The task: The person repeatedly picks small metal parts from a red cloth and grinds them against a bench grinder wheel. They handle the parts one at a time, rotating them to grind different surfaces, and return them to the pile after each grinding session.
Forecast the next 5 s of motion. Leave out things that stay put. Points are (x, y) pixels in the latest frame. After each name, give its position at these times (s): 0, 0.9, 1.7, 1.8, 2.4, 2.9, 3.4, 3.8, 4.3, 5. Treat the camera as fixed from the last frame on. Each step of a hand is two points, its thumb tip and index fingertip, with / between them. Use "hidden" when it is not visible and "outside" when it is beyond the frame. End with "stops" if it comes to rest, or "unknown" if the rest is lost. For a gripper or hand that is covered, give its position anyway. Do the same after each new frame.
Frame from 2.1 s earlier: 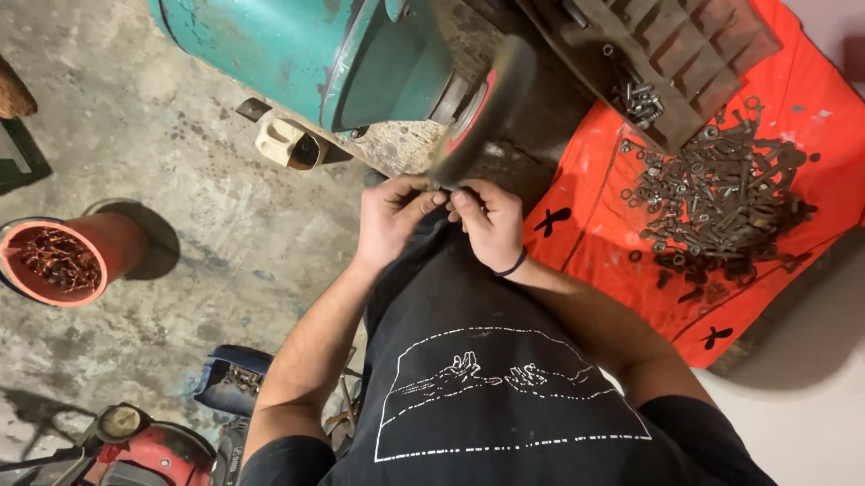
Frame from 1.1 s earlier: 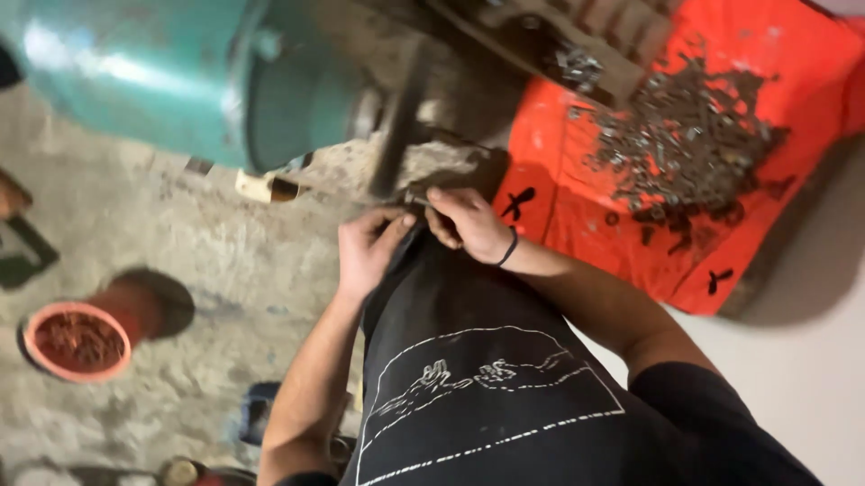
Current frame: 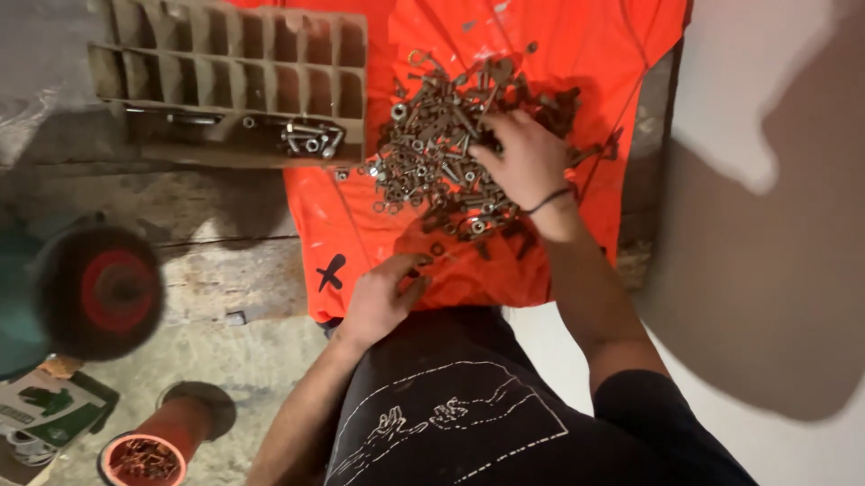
long dark steel bolt: hidden (369, 249) (273, 297) (263, 301) (235, 306) (239, 303) (228, 307) (247, 301) (255, 298) (270, 294)
left hand: (424, 281)/(423, 260) (361, 278)/(363, 255) (260, 308)/(271, 298) (257, 310)/(268, 299) (235, 313)/(244, 307) (228, 316)/(232, 312) (221, 314)/(230, 311) (238, 311)/(248, 309) (245, 308)/(253, 306) (263, 302)/(270, 304)
right hand: (474, 149)/(485, 121) (387, 254)/(383, 238) (287, 301)/(294, 293) (270, 309)/(276, 296) (236, 315)/(236, 300) (255, 303)/(253, 290) (235, 313)/(232, 301) (256, 304)/(257, 291) (261, 293)/(276, 297) (275, 281)/(297, 299)

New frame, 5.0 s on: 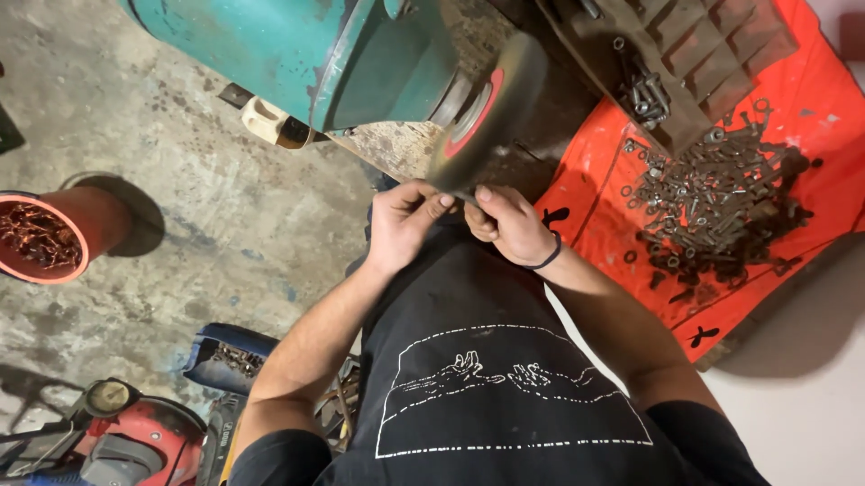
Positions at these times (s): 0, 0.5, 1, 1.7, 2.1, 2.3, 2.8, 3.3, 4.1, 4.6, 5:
long dark steel bolt: (459, 196) (457, 195) (456, 196) (469, 210) (469, 202) (460, 199) (454, 197) (441, 188) (433, 194) (446, 190) (462, 191)
left hand: (447, 199)/(445, 204) (442, 196)/(443, 199) (435, 195)/(436, 193) (460, 219)/(457, 208) (452, 206)/(453, 208) (449, 191)/(450, 197) (450, 204)/(447, 195) (435, 193)/(433, 184) (414, 214)/(411, 191) (422, 198)/(420, 182) (440, 198)/(436, 199)
right hand: (484, 190)/(482, 218) (479, 186)/(482, 218) (462, 186)/(482, 215) (484, 200)/(502, 233) (472, 210)/(480, 200) (470, 198)/(465, 189) (451, 210)/(444, 197) (432, 205)/(430, 204) (459, 189)/(462, 191) (468, 191)/(471, 191) (486, 198)/(484, 189)

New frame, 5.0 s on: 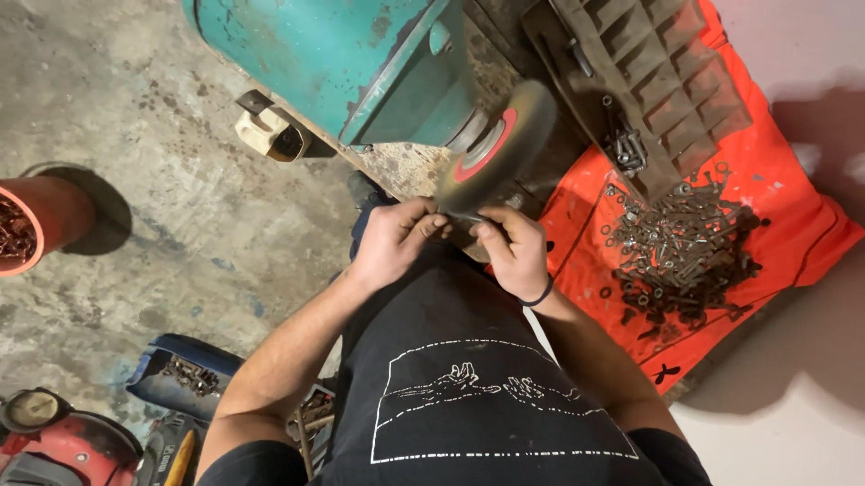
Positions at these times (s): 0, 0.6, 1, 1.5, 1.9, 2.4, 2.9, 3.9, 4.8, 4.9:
long dark steel bolt: (461, 215) (450, 210) (455, 214) (462, 214) (442, 208) (455, 214) (446, 211) (460, 215) (443, 211) (443, 213)
left hand: (442, 218)/(438, 219) (433, 216)/(424, 215) (439, 217)/(419, 227) (447, 221)/(434, 231) (426, 210)/(421, 225) (438, 218)/(435, 227) (430, 213)/(430, 229) (441, 219)/(452, 236) (427, 199)/(427, 213) (429, 201)/(426, 212)
right hand: (482, 224)/(480, 216) (474, 210)/(467, 220) (483, 207)/(473, 219) (491, 202)/(488, 228) (468, 201)/(464, 225) (477, 215)/(468, 214) (472, 208)/(459, 220) (491, 195)/(480, 219) (449, 219)/(444, 220) (451, 219)/(445, 218)

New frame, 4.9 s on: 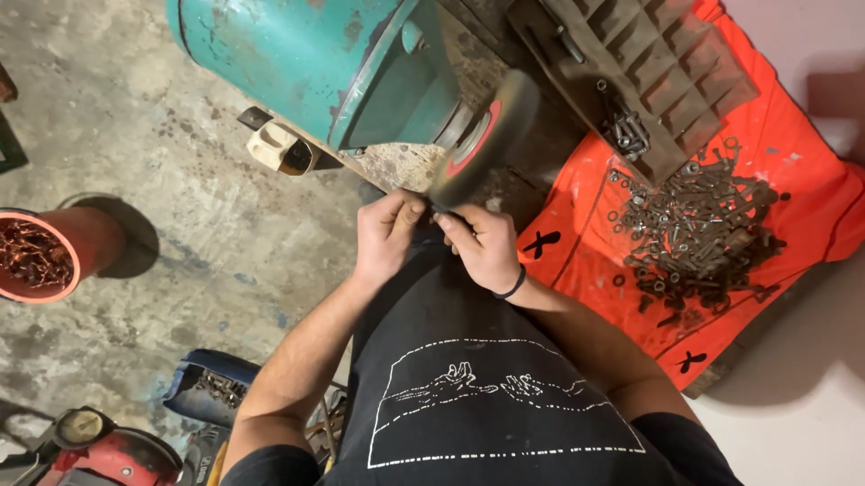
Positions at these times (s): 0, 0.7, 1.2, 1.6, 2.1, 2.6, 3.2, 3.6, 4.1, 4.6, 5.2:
left hand: (420, 200)/(420, 212) (428, 210)/(426, 213) (430, 213)/(426, 216) (433, 212)/(433, 215) (438, 210)/(439, 214) (440, 213)/(448, 219) (443, 210)/(448, 221) (441, 208)/(452, 214) (430, 215)/(439, 209) (445, 209)/(455, 206) (437, 218)/(446, 217)
right hand: (444, 217)/(439, 217) (455, 217)/(445, 231) (458, 211)/(454, 238) (442, 220)/(446, 225) (460, 210)/(453, 228) (455, 208)/(452, 236) (463, 210)/(458, 229) (473, 202)/(469, 216) (427, 231)/(432, 215) (455, 219)/(452, 221) (457, 221)/(451, 230)

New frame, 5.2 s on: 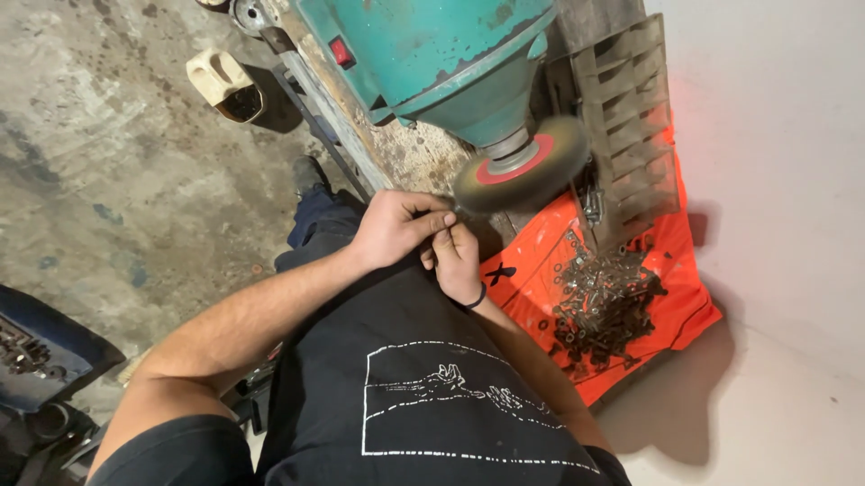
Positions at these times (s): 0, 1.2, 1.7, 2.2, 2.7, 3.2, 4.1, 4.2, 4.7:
long dark steel bolt: (453, 219) (464, 258) (475, 266) (517, 284) (608, 242) (634, 216) stops
brass pipe fitting: hidden hidden hidden (654, 336) (654, 336) (654, 336) (649, 373) (650, 378) (635, 359)
left hand: (448, 217)/(452, 219) (447, 259)/(456, 250) (449, 267)/(454, 251) (483, 284)/(481, 269) (583, 227)/(580, 213) (510, 310)/(513, 296) (582, 350)/(607, 330) (599, 366)/(631, 348) (581, 356)/(598, 332)
right hand: (442, 226)/(428, 233) (442, 247)/(441, 231) (473, 276)/(466, 267) (511, 315)/(502, 309) (522, 328)/(522, 321) (611, 323)/(618, 318) (598, 374)/(604, 348) (599, 381)/(601, 351) (582, 352)/(584, 330)

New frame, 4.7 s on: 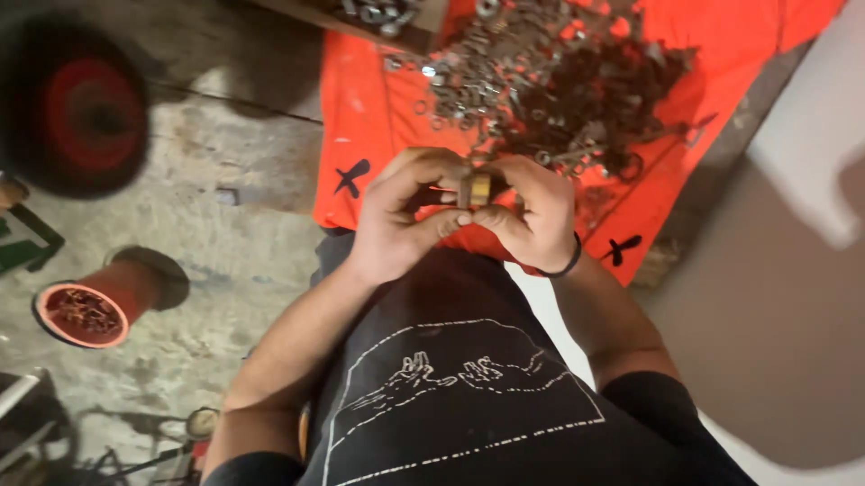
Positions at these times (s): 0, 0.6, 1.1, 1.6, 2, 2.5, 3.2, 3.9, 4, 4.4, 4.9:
brass pipe fitting: (474, 189) (269, 219) (183, 215) (181, 190) (201, 189) (163, 241) (148, 273) (146, 246) (151, 234) (167, 214) (170, 235)
left hand: (465, 221)/(460, 171) (320, 228)/(295, 225) (223, 224)/(207, 207) (216, 203)/(210, 193) (224, 194)/(216, 187) (210, 255)/(211, 246) (199, 280)/(189, 263) (195, 256)/(198, 240) (206, 250)/(198, 230) (211, 233)/(192, 212) (231, 250)/(221, 225)
right hand: (463, 215)/(477, 170) (317, 228)/(321, 194) (236, 198)/(236, 189) (247, 181)/(257, 195) (271, 181)/(280, 197) (255, 221)/(238, 212) (252, 242)/(225, 233) (220, 237)/(232, 222) (220, 224)/(237, 216) (243, 200)/(250, 198) (255, 219)/(234, 204)

